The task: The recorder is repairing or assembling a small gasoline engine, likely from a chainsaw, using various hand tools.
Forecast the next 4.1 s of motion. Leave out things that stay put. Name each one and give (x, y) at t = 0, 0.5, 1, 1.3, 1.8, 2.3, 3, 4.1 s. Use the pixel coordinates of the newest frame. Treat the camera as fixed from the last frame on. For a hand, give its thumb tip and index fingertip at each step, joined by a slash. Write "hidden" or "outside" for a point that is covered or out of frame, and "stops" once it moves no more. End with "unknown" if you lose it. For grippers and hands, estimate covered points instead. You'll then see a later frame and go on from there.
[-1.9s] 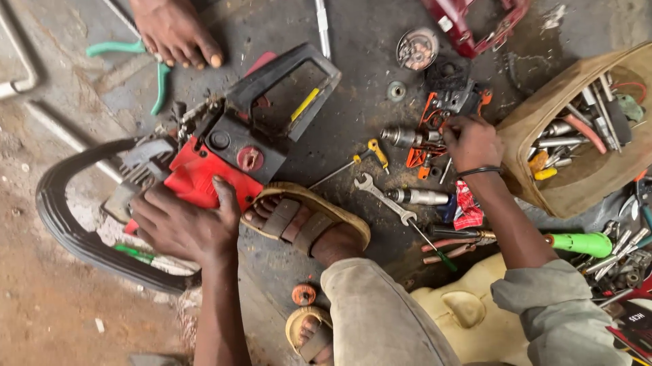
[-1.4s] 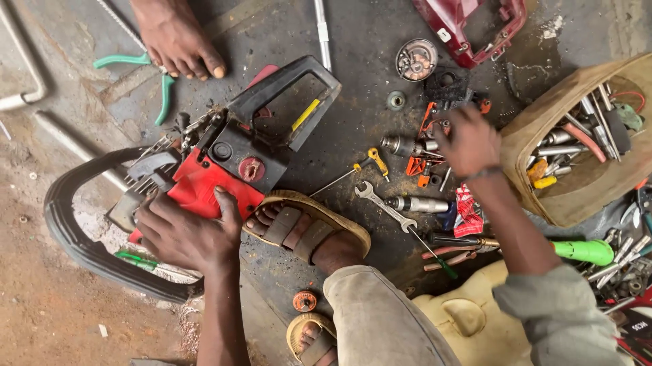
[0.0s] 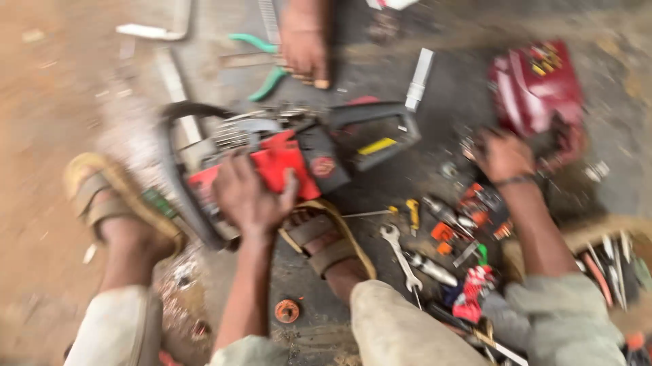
red and black chainsaw body: (277, 163) (261, 169) (239, 165) (232, 164) (230, 162) (230, 164) (257, 165) (264, 167)
left hand: (287, 169)/(242, 150) (279, 169)/(241, 146) (265, 169)/(230, 151) (266, 170)/(231, 150) (264, 171)/(229, 151) (257, 168)/(228, 151) (267, 167)/(243, 150) (359, 215)/(356, 206)
right hand: (474, 152)/(476, 139) (395, 140)/(398, 131) (274, 151)/(268, 145) (271, 160)/(260, 154) (266, 153)/(263, 148) (263, 151)/(270, 145) (499, 133)/(505, 132) (489, 140)/(488, 136)

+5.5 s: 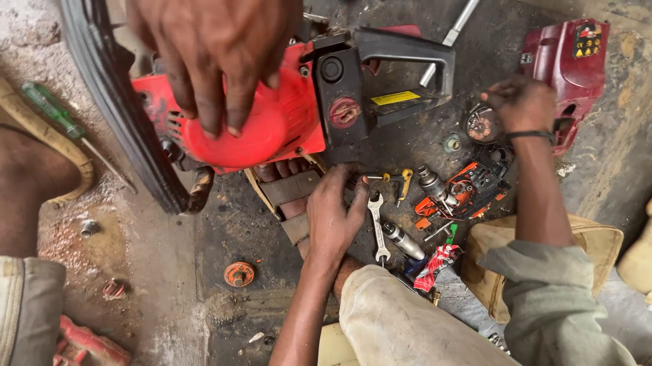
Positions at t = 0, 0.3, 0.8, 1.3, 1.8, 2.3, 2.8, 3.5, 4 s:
left hand: (363, 183)/(360, 169) (361, 180)/(359, 168) (375, 180)/(343, 130) (380, 178)/(368, 124) (392, 196)/(392, 174) (382, 173)/(391, 159) (358, 174)/(371, 167) (354, 176)/(365, 165) (330, 183)/(324, 170)
right hand: (482, 96)/(492, 91) (471, 101)/(479, 95) (516, 96)/(517, 88) (494, 123)/(490, 115) (476, 127)/(482, 120) (443, 168)/(447, 150) (489, 123)/(490, 115) (491, 109)/(502, 105) (494, 116)/(500, 111)

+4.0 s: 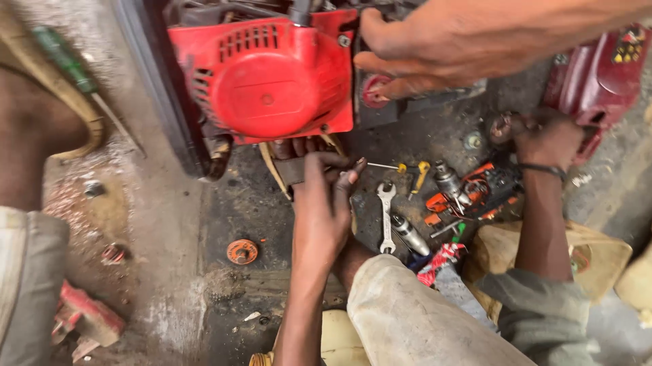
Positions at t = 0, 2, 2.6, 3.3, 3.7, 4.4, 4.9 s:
red and black chainsaw body: (290, 66) (319, 70) (310, 53) (327, 43) (329, 50) stops
left hand: (350, 174)/(345, 160) (281, 90)/(261, 59) (315, 104)/(263, 21) (323, 110)/(273, 7) (319, 109)/(275, 12) stops
right hand: (519, 122)/(526, 117) (328, 143)/(323, 137) (334, 126)/(336, 121) (350, 128)/(352, 125) (348, 137)/(343, 115) (353, 135)/(351, 119) (344, 132)/(347, 132)

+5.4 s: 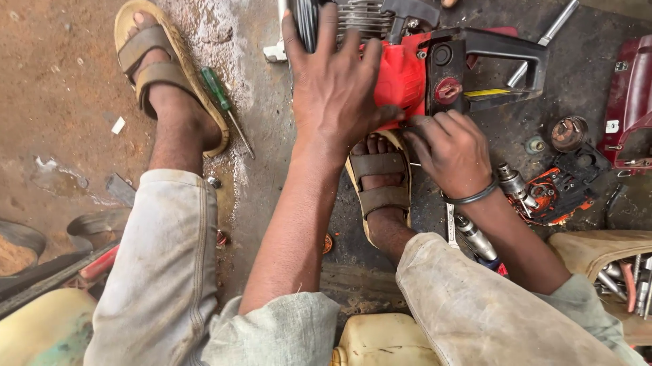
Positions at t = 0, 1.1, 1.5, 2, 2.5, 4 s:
red and black chainsaw body: (399, 66) (408, 66) (408, 67) (405, 69) (382, 78) (357, 77)
left hand: (395, 116)/(369, 42) (364, 93)/(384, 27) (367, 90)/(383, 26) (368, 87)/(387, 25) (384, 146)/(385, 141) (273, 170)/(274, 151)
right hand: (410, 138)/(419, 122) (408, 129)/(416, 122) (415, 127)/(418, 126) (412, 129)/(414, 127) (430, 147)/(429, 138) (338, 153)/(337, 152)

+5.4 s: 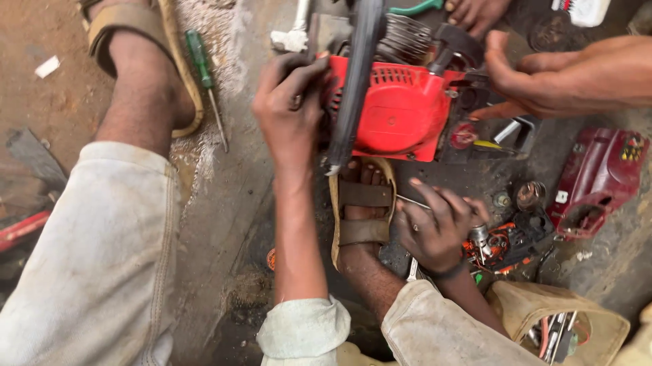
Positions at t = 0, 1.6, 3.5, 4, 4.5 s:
red and black chainsaw body: (407, 100) (378, 86) (371, 87) outside outside
long hex driver with yellow handle: (428, 207) (452, 50) (397, 38) (299, 54) hidden
left hand: (321, 74)/(319, 58) (309, 71)/(295, 42) (305, 60)/(292, 36) (387, 9)/outside (334, 10)/outside
right hand: (400, 203)/(407, 209) (491, 115)/(489, 91) (452, 72)/(432, 72) (255, 2)/(299, 45) unknown

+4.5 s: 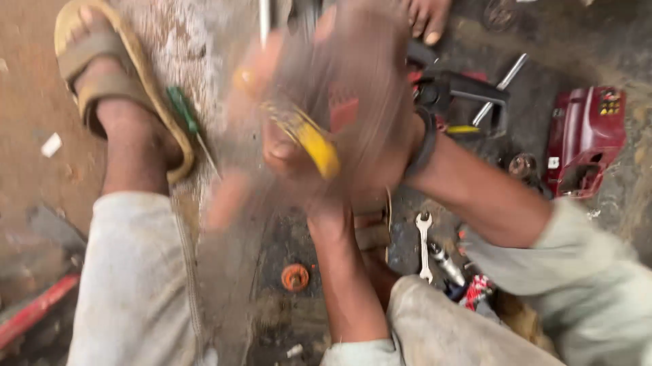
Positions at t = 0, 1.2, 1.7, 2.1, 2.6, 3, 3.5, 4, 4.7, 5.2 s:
red and black chainsaw body: (382, 102) hidden hidden hidden (374, 191) (370, 200) (354, 185) (380, 172) (366, 187) (366, 187)
long hex driver with yellow handle: (295, 130) hidden outside (242, 318) (268, 223) (310, 314) (279, 214) (461, 351) (206, 206) hidden

